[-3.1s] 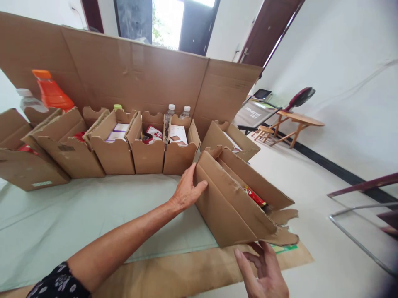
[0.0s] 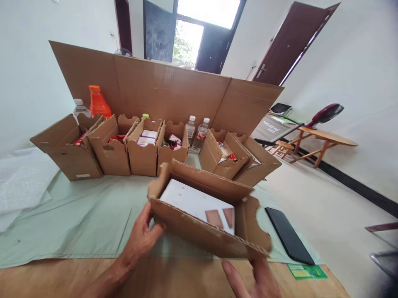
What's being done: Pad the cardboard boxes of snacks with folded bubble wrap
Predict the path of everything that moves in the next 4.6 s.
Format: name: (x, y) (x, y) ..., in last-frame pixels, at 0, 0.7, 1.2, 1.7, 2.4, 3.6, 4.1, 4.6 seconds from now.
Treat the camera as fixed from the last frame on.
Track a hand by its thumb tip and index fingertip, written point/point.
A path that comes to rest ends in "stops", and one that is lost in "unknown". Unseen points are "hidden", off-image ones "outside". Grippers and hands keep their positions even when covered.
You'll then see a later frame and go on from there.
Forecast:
cardboard box with white carton: (205, 215) (151, 172) stops
bubble wrap sheet: (20, 178) (20, 178) (20, 178) (20, 178) (8, 176) (131, 252) (189, 235) (188, 234)
left hand: (165, 221)/(164, 200) (128, 193)/(124, 180) (127, 195)/(124, 179) (106, 208)/(102, 183) (74, 243)/(81, 232) (126, 244)/(132, 227) (170, 245)/(173, 216) (168, 241)/(176, 223)
right hand: (221, 248)/(228, 224) (164, 183)/(168, 153) (163, 181)/(164, 153) (133, 225)/(126, 221) (30, 199)/(20, 196) outside (198, 274)/(192, 284) (210, 260)/(205, 256)

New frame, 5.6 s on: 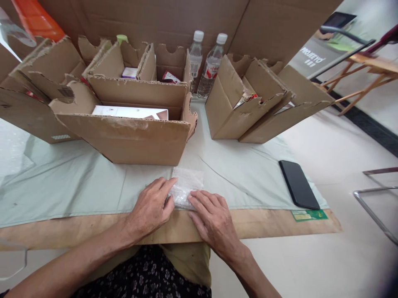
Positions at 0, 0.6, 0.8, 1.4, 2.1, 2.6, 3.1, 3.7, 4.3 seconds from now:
bubble wrap sheet: (185, 189) (187, 193) (186, 195) (183, 203) (165, 220) (180, 219) (243, 15) (171, 112) (167, 118)
left hand: (169, 194)/(177, 181) (174, 192)/(177, 190) (172, 190)/(175, 185) (171, 209)/(175, 198) (166, 223)/(156, 182) (174, 231)/(190, 198) (153, 194)/(159, 179) (150, 195)/(159, 189) (87, 169)/(91, 158)
right hand: (193, 209)/(187, 200) (195, 192)/(196, 181) (192, 192)/(195, 186) (195, 208)/(197, 210) (183, 227)/(183, 214) (195, 209)/(193, 192) (271, 7)/(247, 11) (179, 104)/(177, 110) (215, 99)/(215, 111)

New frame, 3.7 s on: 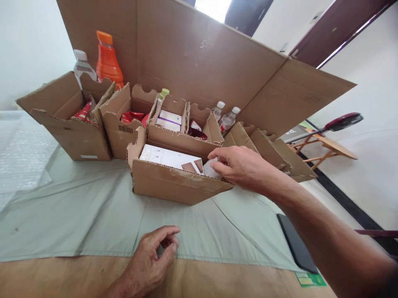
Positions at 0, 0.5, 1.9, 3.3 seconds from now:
cardboard box with white carton: (174, 171) (174, 171) (264, 216) (234, 149)
left hand: (174, 243)/(182, 236) (121, 206)/(120, 191) (228, 198)/(212, 170) (212, 184)/(205, 172)
right hand: (216, 162)/(209, 163) (256, 177)/(250, 180) (252, 264)/(267, 248) (224, 172)/(221, 156)

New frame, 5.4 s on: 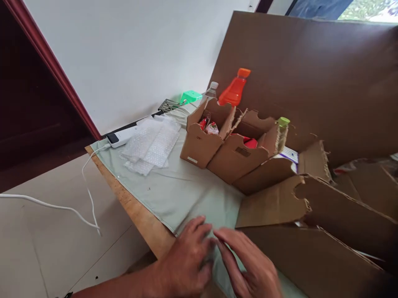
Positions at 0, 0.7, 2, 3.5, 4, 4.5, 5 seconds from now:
bubble wrap sheet: (155, 142) (153, 140) (235, 297) outside (216, 269) (210, 261) (211, 249)
left hand: (209, 261)/(225, 239) (223, 263)/(225, 248) (234, 273)/(249, 279) (216, 282)/(227, 287) (190, 223)/(210, 221) outside (198, 275)/(209, 262)
right hand: (214, 228)/(201, 221) (160, 160)/(159, 162) outside outside outside outside outside/(234, 271)

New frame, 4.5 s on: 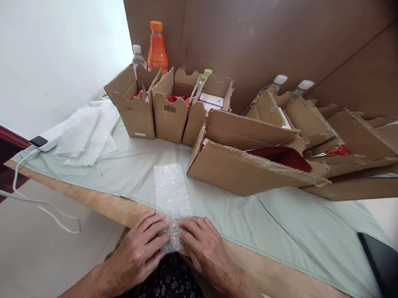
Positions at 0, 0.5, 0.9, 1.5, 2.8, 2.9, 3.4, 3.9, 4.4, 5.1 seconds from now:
bubble wrap sheet: (172, 203) (170, 194) (170, 193) (170, 197) (183, 201) (183, 211) (206, 240) (329, 149) (245, 163) (235, 172)
left hand: (159, 243)/(173, 237) (155, 213)/(160, 201) (157, 213)/(161, 199) (156, 207)/(159, 199) (171, 217)/(172, 201) (177, 218)/(179, 205) (202, 236)/(211, 244) (196, 205)/(205, 200) (197, 202)/(208, 197) (194, 205)/(202, 199)
right hand: (185, 236)/(179, 238) (188, 215)/(183, 198) (183, 223)/(175, 216) (184, 218)/(176, 211) (193, 206)/(185, 205) (193, 212)/(184, 215) (211, 246)/(204, 235) (370, 153)/(356, 152) (266, 160)/(272, 169) (259, 170)/(265, 181)

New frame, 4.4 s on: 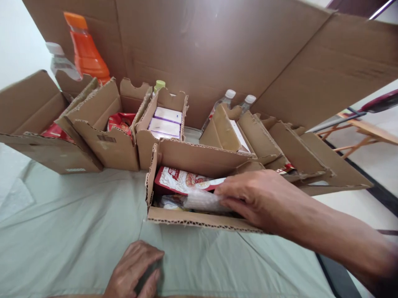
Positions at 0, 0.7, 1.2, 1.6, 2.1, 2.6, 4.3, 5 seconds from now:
cardboard box with dark red snack pouch: (202, 189) (202, 189) (202, 189) (202, 189) (206, 208) (167, 258) (197, 182) (201, 143)
bubble wrap sheet: (205, 200) (198, 208) (199, 205) (197, 217) (195, 237) (191, 265) (211, 172) hidden
left hand: (155, 264)/(167, 256) (153, 267)/(163, 255) (155, 269)/(166, 265) (140, 237)/(127, 196) (171, 235)/(156, 195) outside/(93, 259) (207, 294)/(224, 255) (215, 205)/(213, 177)
right hand: (225, 196)/(233, 208) (220, 201)/(227, 217) (223, 202)/(213, 216) (300, 233)/(294, 205) (240, 238)/(233, 219) outside/(234, 258) (203, 184)/(204, 177) (208, 181)/(209, 175)

